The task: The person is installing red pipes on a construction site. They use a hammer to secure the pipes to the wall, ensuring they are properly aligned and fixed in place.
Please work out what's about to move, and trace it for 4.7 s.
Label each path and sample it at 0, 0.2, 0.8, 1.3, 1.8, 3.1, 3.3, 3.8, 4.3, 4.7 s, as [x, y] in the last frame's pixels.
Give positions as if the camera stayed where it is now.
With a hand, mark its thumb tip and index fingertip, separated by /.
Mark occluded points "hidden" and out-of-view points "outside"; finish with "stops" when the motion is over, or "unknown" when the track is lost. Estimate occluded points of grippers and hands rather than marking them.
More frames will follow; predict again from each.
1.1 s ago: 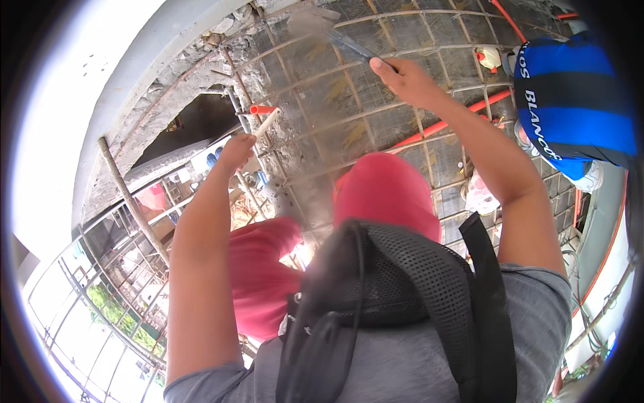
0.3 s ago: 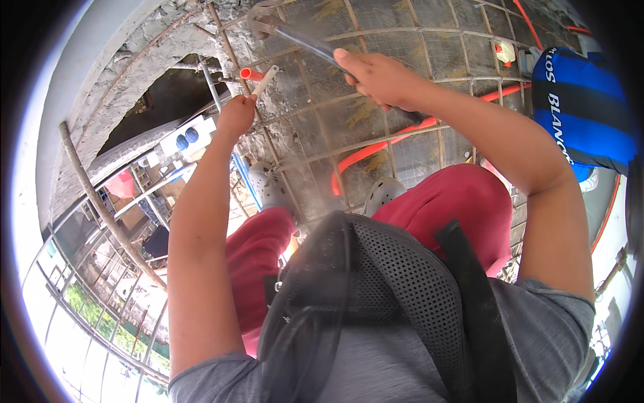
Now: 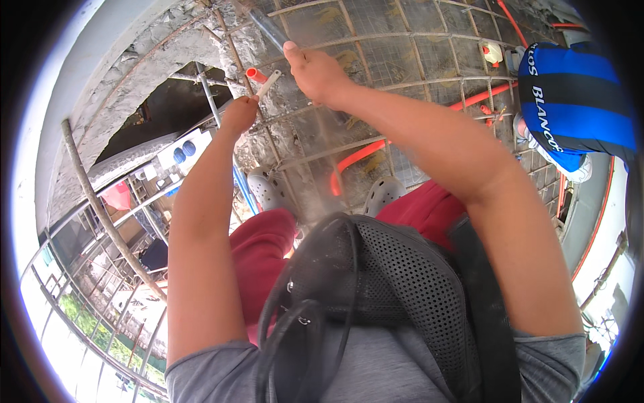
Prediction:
claw hammer with dark handle: [276, 38] [289, 49] [295, 107] [297, 108] [296, 102] [337, 36] [343, 32] [314, 75] [302, 97] [299, 85]
left hand: [256, 96]/[252, 109] [258, 95]/[252, 106] [257, 92]/[248, 103] [257, 91]/[248, 102] [258, 92]/[248, 100] [251, 107]/[241, 117] [250, 102]/[243, 112] [254, 97]/[247, 106] stops
right hand: [288, 45]/[297, 78] [296, 64]/[300, 91] [298, 111]/[288, 137] [301, 109]/[293, 136] [301, 107]/[293, 135] [339, 35]/[327, 69] [348, 30]/[332, 62] [313, 79]/[303, 106] [306, 105]/[295, 132] [307, 88]/[295, 120]

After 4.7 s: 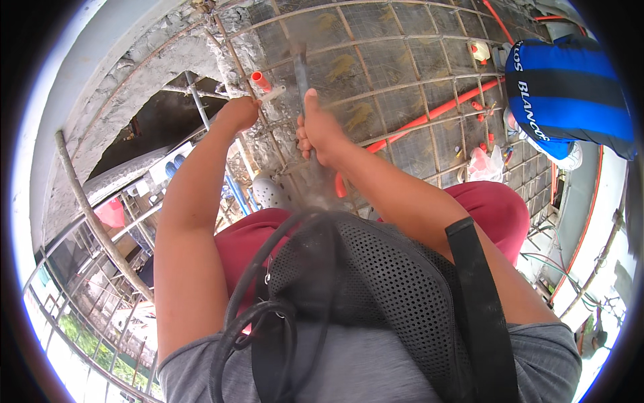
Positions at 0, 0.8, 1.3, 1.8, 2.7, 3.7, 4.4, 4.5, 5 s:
claw hammer with dark handle: [305, 89] [320, 95] [310, 101] [321, 88] [295, 36] [316, 32] [313, 13] [315, 15] outside
short white pipe: [270, 96] [271, 95] [270, 95] [269, 95] [244, 113] [256, 59] [251, 63] stops
left hand: [258, 101]/[248, 109] [259, 100]/[248, 109] [260, 101]/[249, 110] [252, 105]/[242, 113] [241, 129]/[251, 139] [241, 63]/[233, 73] [237, 67]/[228, 76] [239, 68]/[229, 76] [239, 66]/[228, 81]
right hand: [313, 91]/[301, 123] [317, 98]/[308, 125] [321, 97]/[305, 124] [328, 86]/[311, 116] [321, 40]/[335, 78] [327, 34]/[337, 62] [314, 21]/[306, 49] [307, 27]/[303, 53] [320, 6]/[312, 34]

